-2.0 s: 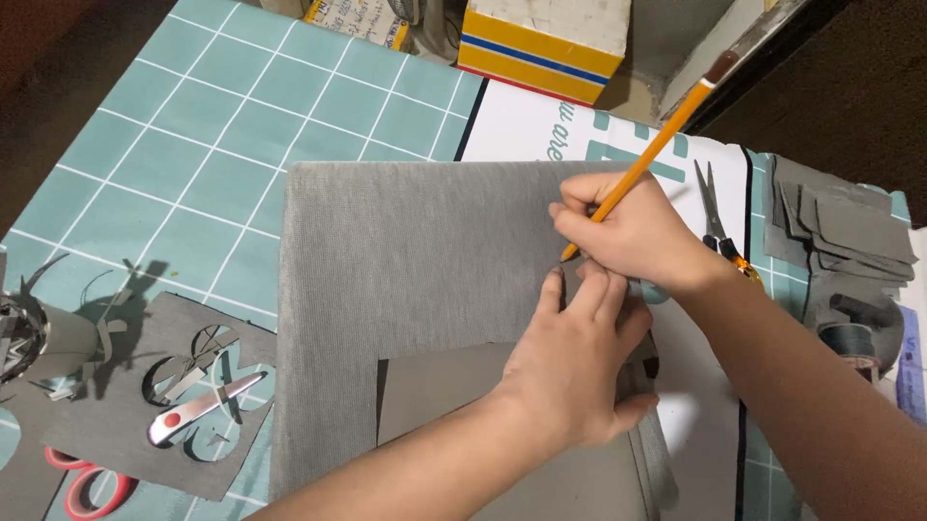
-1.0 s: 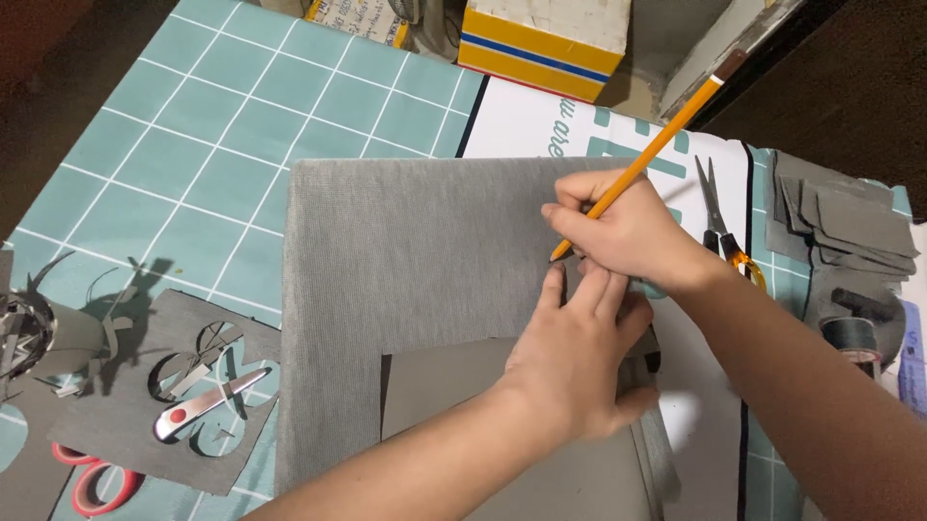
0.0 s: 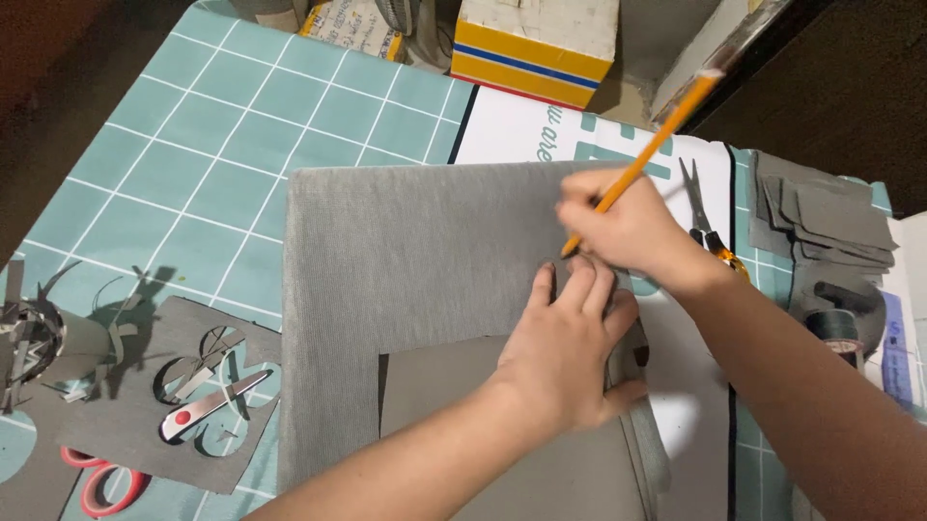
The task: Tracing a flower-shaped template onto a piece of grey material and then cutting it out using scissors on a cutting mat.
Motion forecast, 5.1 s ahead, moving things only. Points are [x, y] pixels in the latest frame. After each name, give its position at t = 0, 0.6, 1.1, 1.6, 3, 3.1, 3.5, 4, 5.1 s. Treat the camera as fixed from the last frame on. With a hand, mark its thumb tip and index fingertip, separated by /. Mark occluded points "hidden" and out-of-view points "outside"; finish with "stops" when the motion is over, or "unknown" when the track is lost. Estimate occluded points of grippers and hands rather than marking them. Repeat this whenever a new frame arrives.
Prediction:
orange pencil: [645, 156] [692, 383] [612, 406] [614, 404] [608, 358] [595, 357] [582, 355] [590, 362] [641, 378]
grey flower-shaped template: [563, 271] [625, 262] [599, 283] [571, 306] hidden hidden hidden [573, 304] [573, 304]
left hand: [648, 390]/[614, 303] [630, 379]/[616, 288] [628, 292]/[593, 262] [585, 262]/[605, 260] [546, 260]/[570, 273] [549, 258]/[570, 276] [553, 249]/[567, 273] [552, 246]/[565, 273] [547, 252]/[564, 272]
right hand: [569, 208]/[598, 222] [640, 290]/[660, 274] [592, 324]/[597, 297] [589, 322]/[589, 310] [558, 313]/[566, 309] [561, 316]/[564, 308] [562, 311]/[563, 313] [567, 308]/[563, 314] [577, 311]/[574, 311]

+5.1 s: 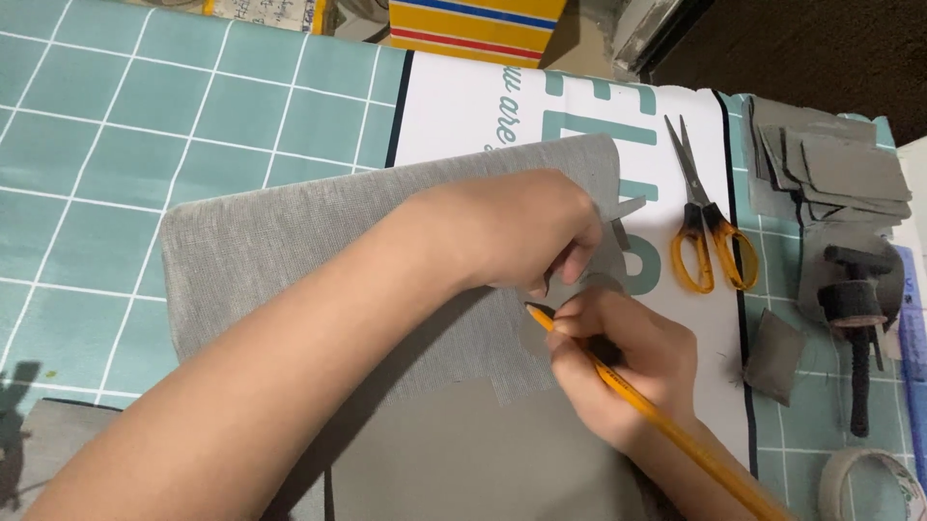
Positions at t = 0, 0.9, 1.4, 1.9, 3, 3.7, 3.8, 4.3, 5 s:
orange pencil: [659, 417] [680, 421] [671, 426] [846, 319] [814, 338] [795, 333] [789, 331] [773, 320] [757, 306]
grey flower-shaped template: [562, 297] [562, 297] [562, 297] [562, 297] [562, 297] [562, 297] [562, 297] [562, 297] [523, 372]
left hand: [525, 262]/[549, 285] [524, 258]/[550, 287] [520, 263]/[552, 289] [522, 279]/[558, 285] [540, 284]/[588, 300] [548, 284]/[598, 292] [547, 289]/[598, 294] [551, 295]/[604, 290] [477, 383]/[505, 356]
right hand: [570, 332]/[567, 336] [579, 337]/[575, 335] [589, 339]/[579, 345] [749, 279]/[770, 301] [672, 315]/[664, 330] [656, 308]/[660, 332] [655, 306]/[655, 332] [660, 304]/[660, 339] [647, 306]/[657, 331]

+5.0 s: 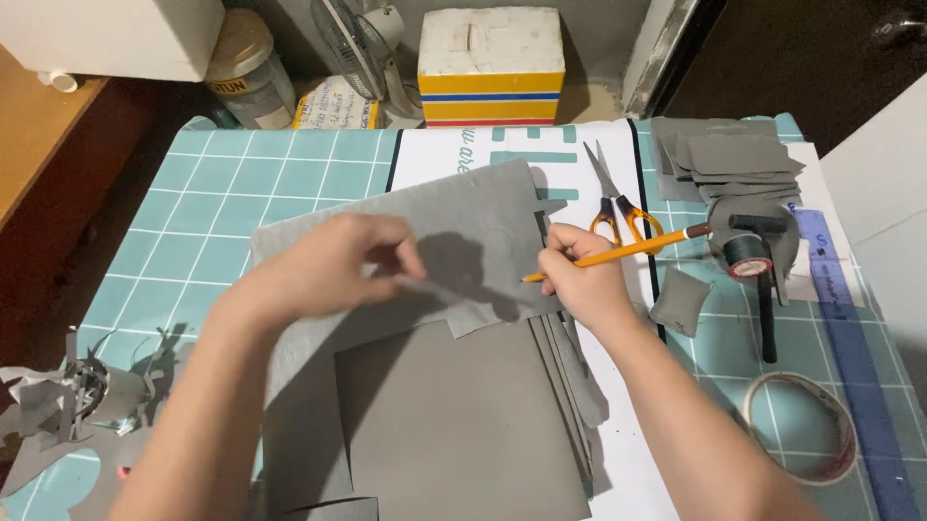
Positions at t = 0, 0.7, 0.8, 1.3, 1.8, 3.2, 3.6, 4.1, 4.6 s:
orange pencil: [618, 253] [820, 237] [864, 278] [791, 356] [520, 175] [521, 179] [519, 176] [519, 177] [504, 176]
grey flower-shaped template: [432, 289] [436, 393] [460, 404] [429, 397] [405, 391] stops
left hand: [403, 296]/[421, 282] [411, 430]/[434, 398] [449, 416]/[467, 385] [508, 372]/[510, 316] [505, 371]/[502, 319] [490, 360]/[506, 317] stops
right hand: [547, 265]/[551, 279] [739, 190]/[733, 189] [771, 197]/[738, 209] [705, 271]/[674, 277] [458, 197]/[492, 224] [467, 222]/[504, 235] [467, 219]/[505, 233] [464, 218]/[502, 232] [469, 220]/[510, 224]

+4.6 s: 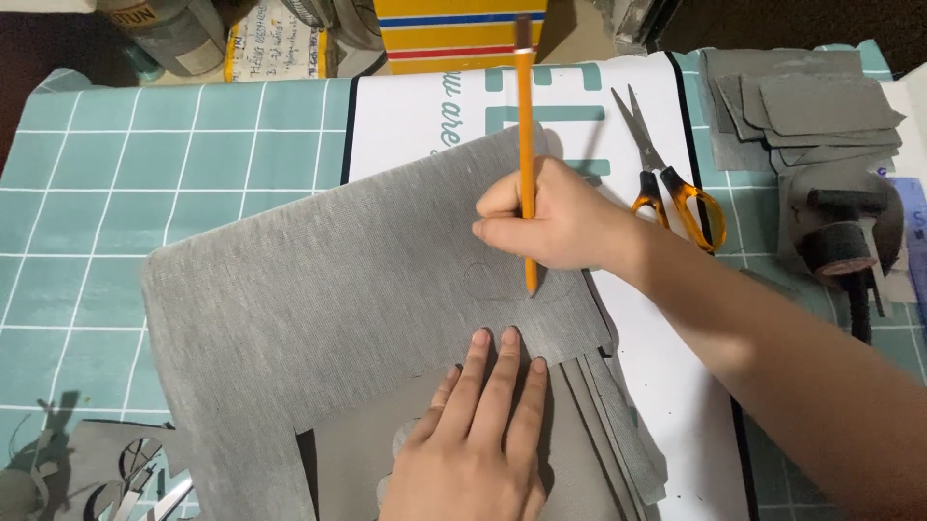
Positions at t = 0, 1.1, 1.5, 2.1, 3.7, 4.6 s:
orange pencil: [527, 156] [512, 164] [512, 171] [637, 73] hidden [636, 406]
grey flower-shaped template: [398, 457] [398, 457] [398, 457] [398, 457] [398, 457] [612, 435]
left hand: [524, 431]/[540, 363] [522, 435]/[539, 362] [519, 434]/[539, 363] [524, 438]/[534, 367] outside/[708, 503] [599, 437]/[573, 408]
right hand: [476, 223]/[539, 230] [481, 232]/[544, 227] [478, 235]/[544, 233] [571, 29]/[527, 112] unknown

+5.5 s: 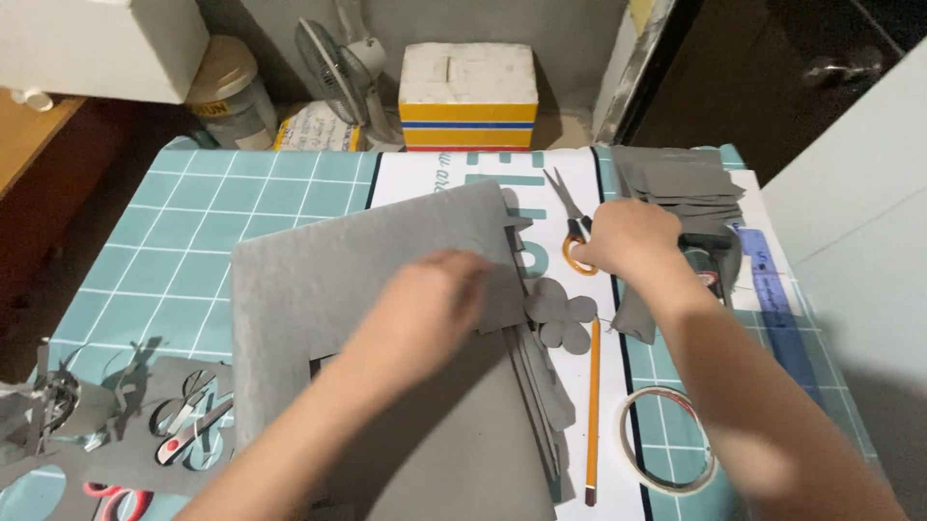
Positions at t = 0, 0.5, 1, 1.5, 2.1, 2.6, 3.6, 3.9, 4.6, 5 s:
orange-handled scissors: [579, 227] [606, 214] [589, 249] [596, 212] [558, 208] [557, 195] [559, 207] [561, 210] [529, 207] [520, 206]
large light grey sheet of material: [355, 278] [355, 278] [355, 278] [372, 282] [375, 273] [375, 268] [371, 269] [368, 266] stops
left hand: [479, 299]/[489, 266] [433, 347]/[421, 333] [470, 314]/[491, 285] [478, 315]/[494, 271] [506, 313]/[505, 279] [500, 304]/[507, 274] [495, 304]/[503, 279] [497, 301]/[502, 275] stops
right hand: [578, 248]/[610, 253] [599, 240]/[634, 256] [597, 278]/[618, 290] [624, 244]/[661, 240] [602, 246]/[619, 225] [604, 233]/[624, 221] [609, 235]/[631, 223] [615, 233]/[634, 212] [583, 235]/[604, 204] [575, 237]/[592, 204]

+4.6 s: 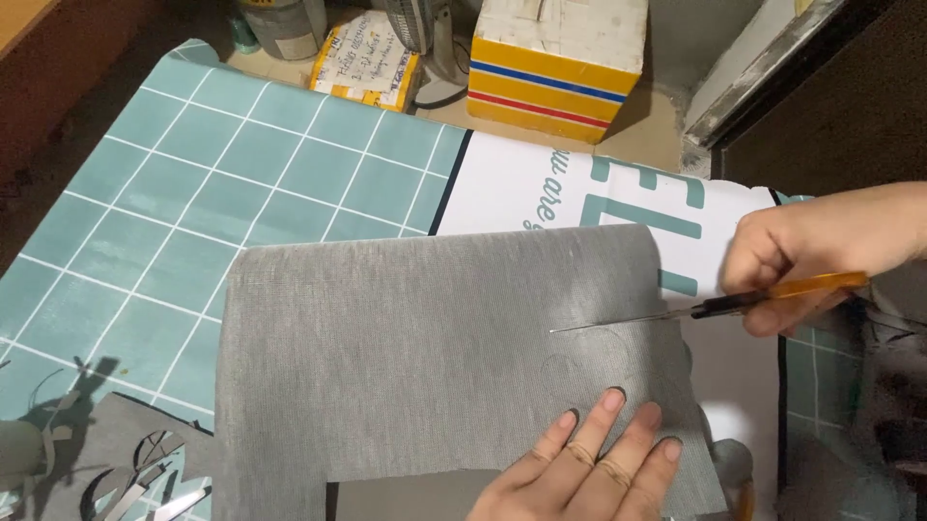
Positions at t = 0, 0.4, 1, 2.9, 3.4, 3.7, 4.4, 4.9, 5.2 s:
orange-handled scissors: [717, 307] [708, 305] [683, 311] hidden hidden hidden outside [579, 513] [570, 493]
large light grey sheet of material: [442, 359] [441, 357] [442, 361] [473, 372] [466, 378] [463, 377] [459, 377] stops
left hand: [658, 496]/[672, 443] [670, 501]/[675, 443] [663, 511]/[671, 448] [652, 341]/[634, 332] [652, 349]/[643, 336] [650, 348]/[640, 332] [660, 345]/[634, 335] [660, 342]/[626, 333] [658, 343]/[623, 329]
right hand: [750, 336]/[804, 303] [738, 336]/[786, 299] [709, 346]/[767, 306] unknown

